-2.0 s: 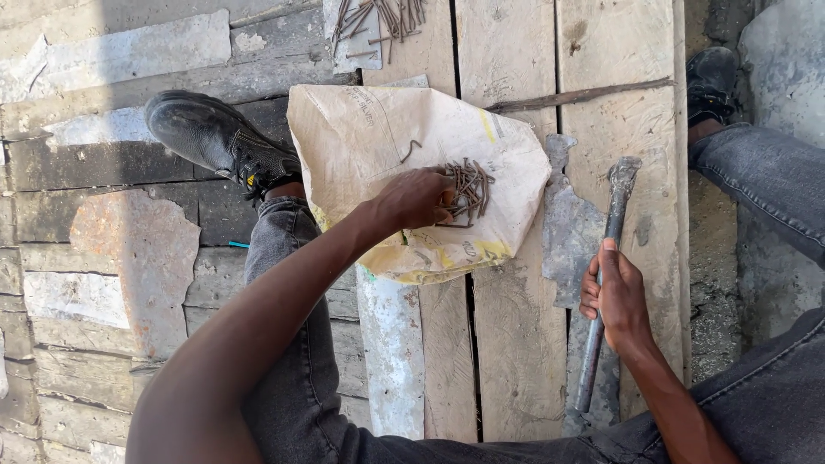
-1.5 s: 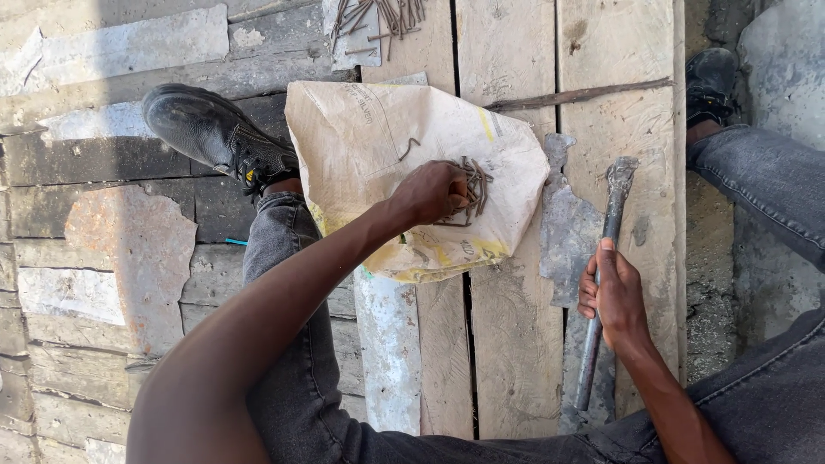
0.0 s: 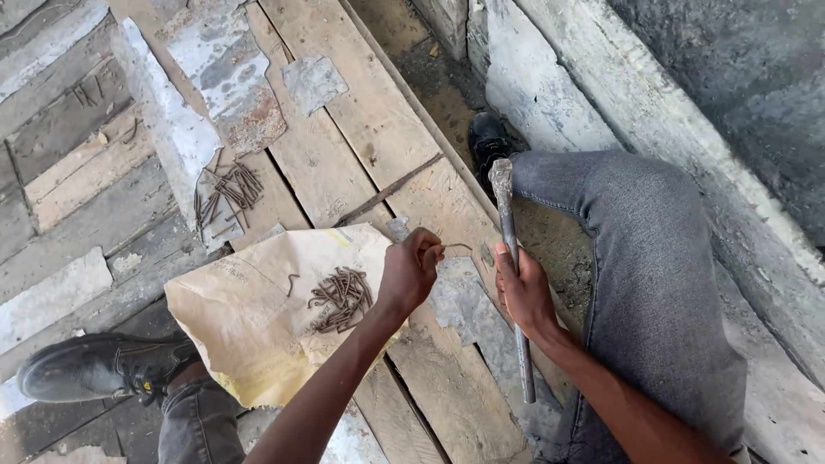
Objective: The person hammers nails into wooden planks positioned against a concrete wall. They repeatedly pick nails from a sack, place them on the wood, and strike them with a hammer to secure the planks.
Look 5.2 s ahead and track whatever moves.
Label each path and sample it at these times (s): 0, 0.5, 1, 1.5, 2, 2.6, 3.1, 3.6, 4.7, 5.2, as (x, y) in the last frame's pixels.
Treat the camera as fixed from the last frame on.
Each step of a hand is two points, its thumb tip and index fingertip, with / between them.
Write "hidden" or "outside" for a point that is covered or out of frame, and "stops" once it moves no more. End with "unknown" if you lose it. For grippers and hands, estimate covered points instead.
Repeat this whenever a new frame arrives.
metal claw hammer: (513, 260) (493, 277) (491, 274) (492, 237) (503, 225) (489, 244) (503, 211) (492, 250) (509, 289) (499, 266)
bent rusty nail: (455, 246) (447, 220) (447, 221) (444, 222) (447, 221) (447, 222) (444, 223) (440, 220) (439, 216) (436, 212)
left hand: (436, 249)/(439, 247) (440, 239)/(442, 237) (445, 236)/(443, 239) (442, 235)/(441, 241) (448, 239)/(444, 243) (447, 239)/(443, 244) (447, 238)/(444, 245) (437, 233)/(438, 237) (436, 230)/(432, 234) (425, 221)/(421, 228)
right hand: (501, 246)/(505, 274) (479, 255)/(485, 284) (477, 255)/(484, 282) (493, 249)/(490, 278) (502, 243)/(493, 271) (488, 251)/(493, 281) (499, 240)/(487, 261) (490, 256)/(497, 288) (500, 257)/(498, 288) (492, 256)/(494, 288)

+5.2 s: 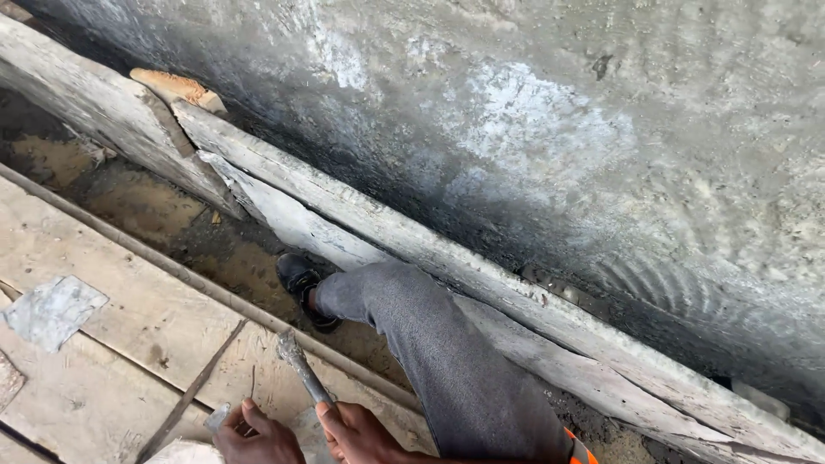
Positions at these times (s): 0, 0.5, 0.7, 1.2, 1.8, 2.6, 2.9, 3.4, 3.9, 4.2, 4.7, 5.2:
metal claw hammer: (330, 407) (466, 316) (538, 293) (561, 329) (555, 330) (557, 327) (557, 324) (556, 327) (573, 304) (560, 323) (580, 320) (587, 304)
bent rusty nail: (253, 384) (391, 297) (453, 258) (463, 255) (463, 253) (464, 250) stops
left hand: (243, 400)/(243, 409) (367, 290)/(366, 272) (446, 283)/(450, 283) (459, 254)/(448, 260) (461, 246)/(456, 243) (461, 239)/(454, 241) (459, 238)/(454, 237) (456, 235)/(449, 236) (455, 236)/(449, 236) (455, 236)/(451, 235) (459, 230)/(451, 243) (457, 229)/(448, 239)
right hand: (317, 403)/(336, 432) (472, 336)/(469, 370) (526, 297)/(536, 332) (554, 326)/(539, 334) (551, 330)/(557, 360) (548, 320)/(560, 353) (550, 323)/(564, 355) (550, 327)/(560, 357) (574, 317)/(567, 348) (556, 325)/(561, 354) (575, 325)/(572, 349) (579, 308)/(579, 338)

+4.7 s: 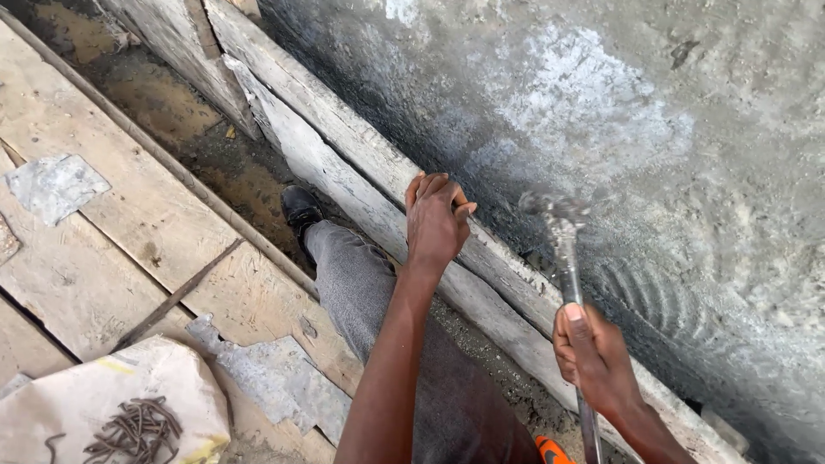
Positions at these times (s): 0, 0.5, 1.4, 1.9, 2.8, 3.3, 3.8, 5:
metal claw hammer: (575, 313) (587, 299) (560, 297) (564, 306) (550, 313) (557, 311) (568, 305) (578, 309)
right hand: (569, 317)/(560, 340) (579, 302)/(570, 330) (555, 302)/(544, 331) (556, 299)/(555, 331) (543, 312)/(534, 323) (548, 306)/(547, 331) (562, 302)/(556, 325) (573, 307)/(566, 333)

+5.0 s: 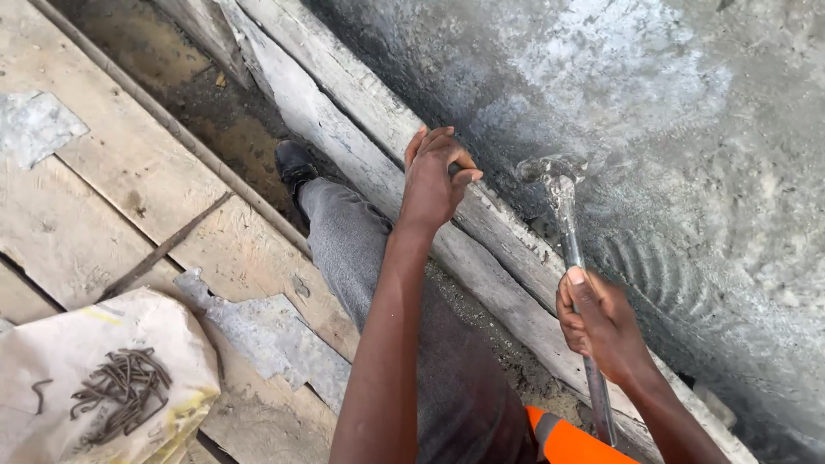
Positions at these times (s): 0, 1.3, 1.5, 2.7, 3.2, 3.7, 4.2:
metal claw hammer: (579, 284) (576, 285) (642, 241) (549, 285) (551, 281) (568, 283) (576, 274)
right hand: (574, 281)/(565, 307) (569, 286)/(567, 315) (615, 290)/(596, 309) (544, 280)/(540, 305) (548, 281)/(540, 299) (557, 273)/(557, 305) (571, 266)/(565, 296)

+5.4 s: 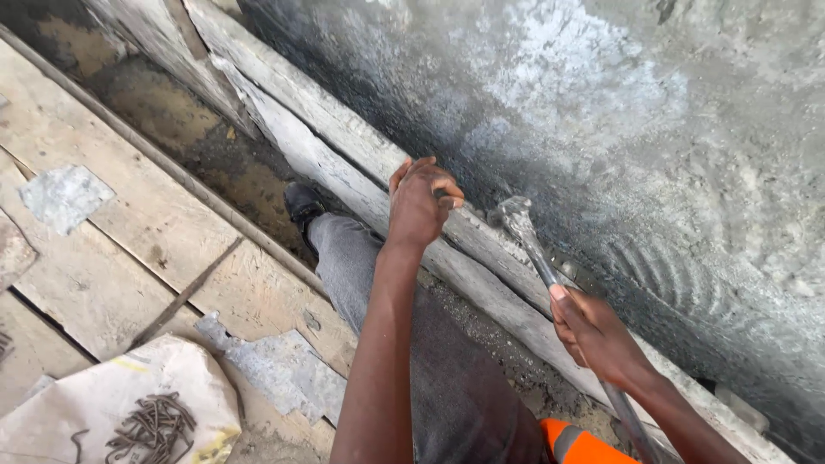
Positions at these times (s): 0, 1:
metal claw hammer: (565, 307) (560, 276)
bent rusty nail: (464, 209) (429, 156)
left hand: (457, 201)/(461, 200) (399, 172)/(404, 163)
right hand: (557, 293)/(566, 327) (559, 273)/(543, 304)

